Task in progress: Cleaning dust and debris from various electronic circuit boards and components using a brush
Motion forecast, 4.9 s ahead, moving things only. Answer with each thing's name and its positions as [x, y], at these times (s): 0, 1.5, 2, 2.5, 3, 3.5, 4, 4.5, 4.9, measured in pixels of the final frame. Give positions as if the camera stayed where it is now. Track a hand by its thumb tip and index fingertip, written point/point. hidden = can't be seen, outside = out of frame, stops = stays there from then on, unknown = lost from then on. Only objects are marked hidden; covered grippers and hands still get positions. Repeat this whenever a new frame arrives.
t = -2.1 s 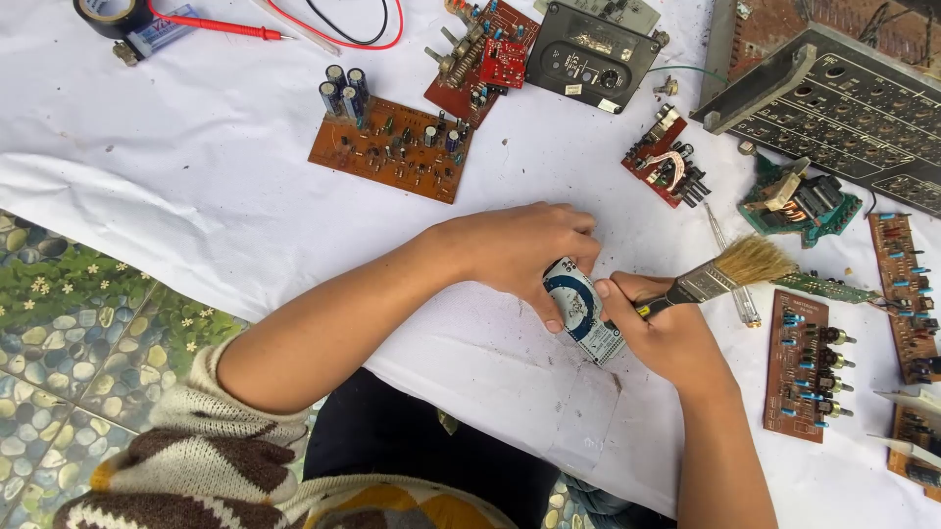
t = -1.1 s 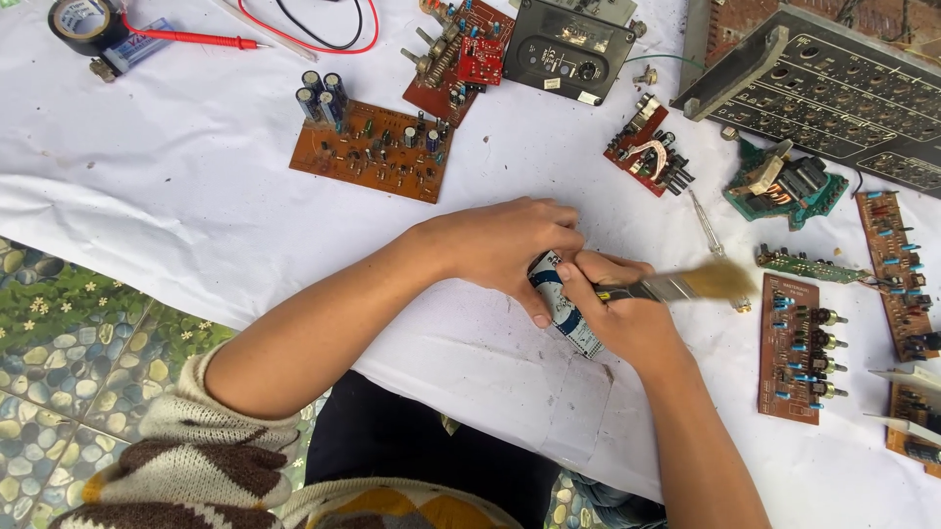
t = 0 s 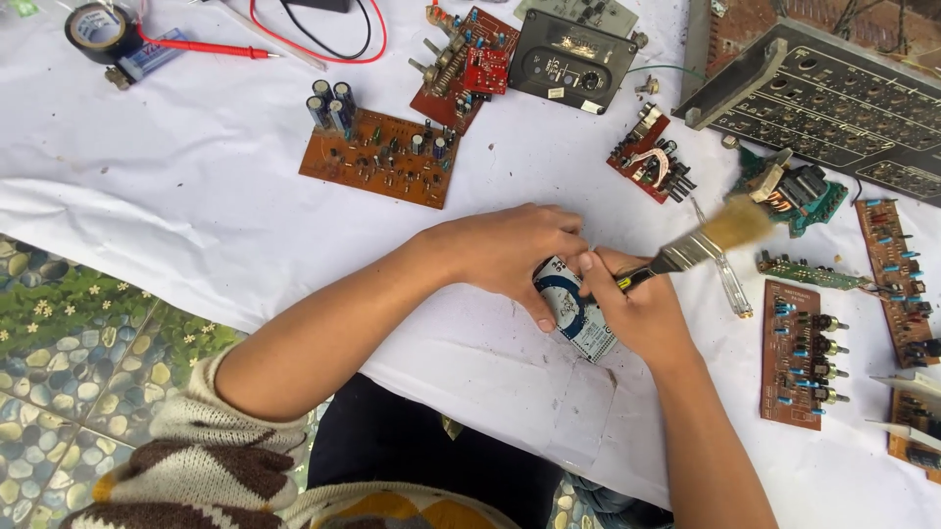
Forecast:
paintbrush with black handle: [672, 259] [662, 298] [665, 297] [660, 289] [650, 302] [664, 286] [666, 268] [694, 247] [677, 259]
blue and white Arduino board: [573, 309] [569, 303] [571, 306] [573, 303] [572, 300] [572, 307] [575, 301] [586, 283] [586, 276]
left hand: [550, 341]/[569, 275] [548, 330]/[566, 270] [547, 332]/[567, 272] [546, 329]/[567, 271] [548, 328]/[569, 269] [551, 333]/[568, 273] [551, 329]/[569, 267] [568, 314]/[574, 249] [570, 309]/[574, 247]
right hand: [585, 250]/[604, 301] [573, 281]/[599, 321] [570, 288]/[595, 323] [578, 268]/[610, 309] [570, 286]/[604, 327] [576, 273]/[601, 312] [574, 264]/[603, 293] [613, 244]/[620, 297] [614, 244]/[633, 291]

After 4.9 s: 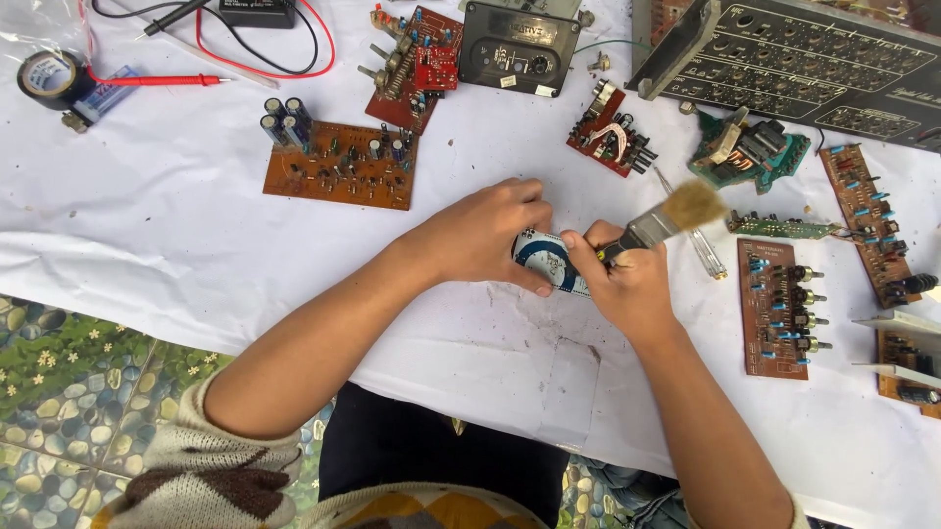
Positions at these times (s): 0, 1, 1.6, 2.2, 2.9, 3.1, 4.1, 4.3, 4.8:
paintbrush with black handle: [638, 237] [622, 218] [619, 224] [633, 217] [666, 206] [667, 203] [725, 252] [735, 257] [723, 247]
left hand: [542, 296]/[540, 236] [542, 297]/[545, 238] [539, 298]/[544, 237] [539, 301]/[542, 239] [540, 300]/[544, 242] [552, 305]/[549, 236] [594, 264]/[567, 260] [585, 250]/[570, 253] [594, 261]/[575, 276]
right hand: [576, 228]/[601, 272] [560, 228]/[592, 270] [557, 230]/[589, 268] [567, 228]/[589, 261] [595, 228]/[604, 254] [599, 226]/[608, 240] [645, 231]/[635, 246] [663, 231]/[647, 241] [655, 237]/[639, 248]

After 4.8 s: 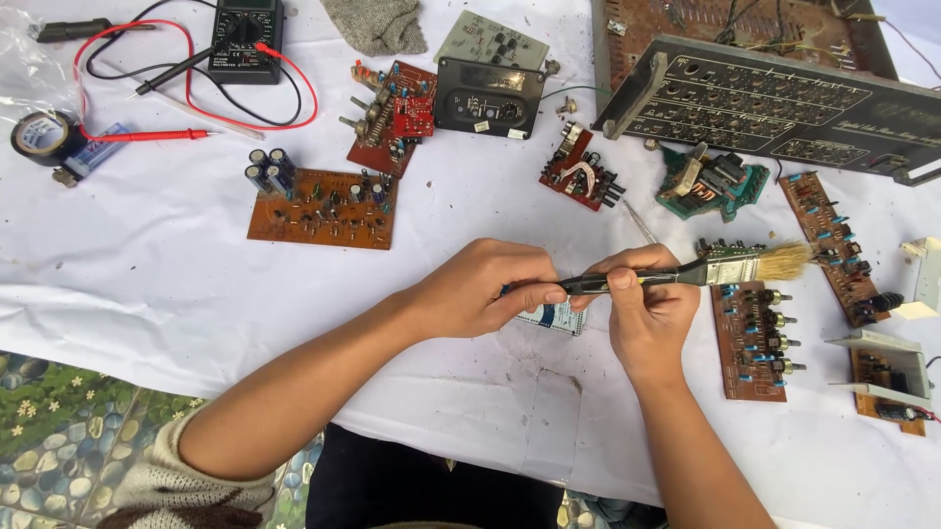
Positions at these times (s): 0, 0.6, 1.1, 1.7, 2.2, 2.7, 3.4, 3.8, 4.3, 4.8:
paintbrush with black handle: [679, 273] [683, 275] [685, 270] [690, 272] [690, 294] [661, 318] [674, 320] [683, 315] [676, 292] [680, 281]
left hand: [560, 291]/[544, 306] [558, 286]/[547, 299] [559, 300]/[566, 282] [546, 279]/[549, 282] [543, 271]/[553, 265] [530, 264]/[534, 262] [516, 239]/[519, 266] [523, 246]/[536, 250] [532, 242]/[537, 250] [535, 244]/[553, 239]
right hand: [618, 266]/[606, 276] [622, 263]/[612, 277] [623, 260]/[610, 278] [631, 258]/[617, 274] [617, 262]/[616, 265] [570, 277]/[582, 268] [585, 275]/[588, 268] [600, 268]/[599, 265] [626, 262]/[595, 250] [658, 260]/[608, 233]

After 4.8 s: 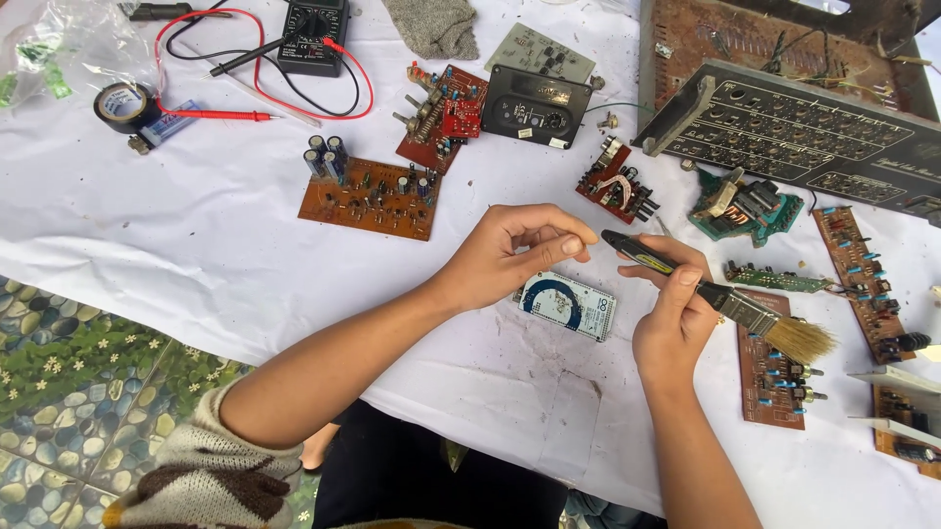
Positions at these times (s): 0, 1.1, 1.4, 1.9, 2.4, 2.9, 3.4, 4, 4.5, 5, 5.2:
paintbrush with black handle: [715, 294] [657, 224] [688, 220] [614, 272] [681, 262] [642, 275] [710, 272] [629, 277] [646, 271] [639, 280] [640, 288]
blue and white Arduino board: [568, 304] [568, 304] [574, 281] [568, 277] stops
left hand: [577, 244]/[596, 241] [549, 333]/[565, 256] [539, 309]/[550, 257] [541, 309]/[551, 239] [534, 307]/[554, 219] [533, 305]/[554, 228] [532, 306]/[551, 234] [523, 303]/[554, 232] [523, 299]/[556, 228] [527, 303]/[553, 237] [525, 304]/[549, 242]
right hand: [696, 271]/[646, 242] [681, 245]/[674, 269] [727, 253]/[743, 246] [647, 262]/[648, 265] [721, 248]/[719, 257] [684, 258]/[680, 262] [755, 246]/[744, 256] [662, 254]/[655, 269] [692, 248]/[674, 264] [672, 249]/[657, 272] [668, 266]/[656, 277]

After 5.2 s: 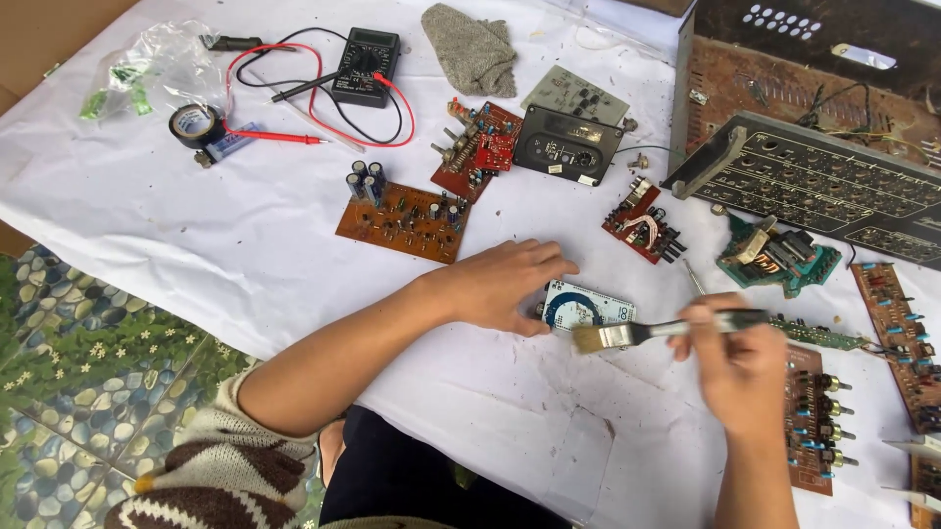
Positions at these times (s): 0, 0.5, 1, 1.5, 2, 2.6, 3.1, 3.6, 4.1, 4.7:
paintbrush with black handle: [663, 329] [686, 326] [700, 334] [744, 327] [691, 317] [693, 309] [681, 304] [639, 304] [635, 304] [677, 328]
blue and white Arduino board: [587, 312] [590, 313] [592, 312] [591, 315] [590, 315] [597, 279] [591, 282] [594, 281] [591, 282] [587, 293]
left hand: [546, 334]/[575, 276] [546, 336]/[569, 286] [546, 335]/[570, 284] [545, 332]/[569, 287] [545, 330]/[569, 285] [571, 252]/[567, 270] [561, 306]/[577, 255] [553, 301]/[570, 251] [552, 300]/[571, 254] [554, 308]/[561, 270]
right hand: [694, 310]/[681, 320] [725, 297]/[699, 322] [737, 300]/[709, 328] [806, 306]/[766, 313] [727, 304]/[696, 313] [732, 304]/[709, 314] [712, 310]/[690, 308] [664, 306]/[645, 311] [656, 308]/[642, 311] [716, 308]/[681, 325]

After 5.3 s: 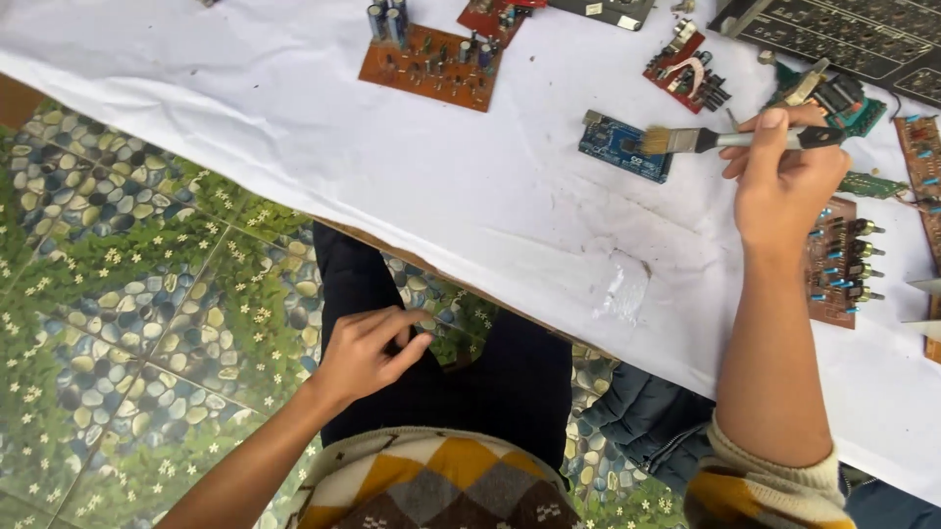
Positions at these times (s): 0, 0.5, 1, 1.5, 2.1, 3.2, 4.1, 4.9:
paintbrush with black handle: [732, 140] [742, 148] [734, 152] [754, 137] [738, 141] [713, 140] [734, 135] [689, 181]
left hand: [426, 337]/[431, 320] [468, 302]/[435, 274] [471, 392]/[475, 367] [495, 279]/[496, 237] [655, 167]/[687, 48] [594, 160]/[610, 121] [599, 166]/[619, 125] [585, 183]/[607, 130]
right hand: [778, 110]/[753, 134] [793, 124]/[763, 148] [781, 112]/[754, 144] [807, 94]/[787, 117] [767, 113]/[756, 135] [746, 133]/[734, 141] [775, 106]/[739, 138] [703, 159]/[690, 176]

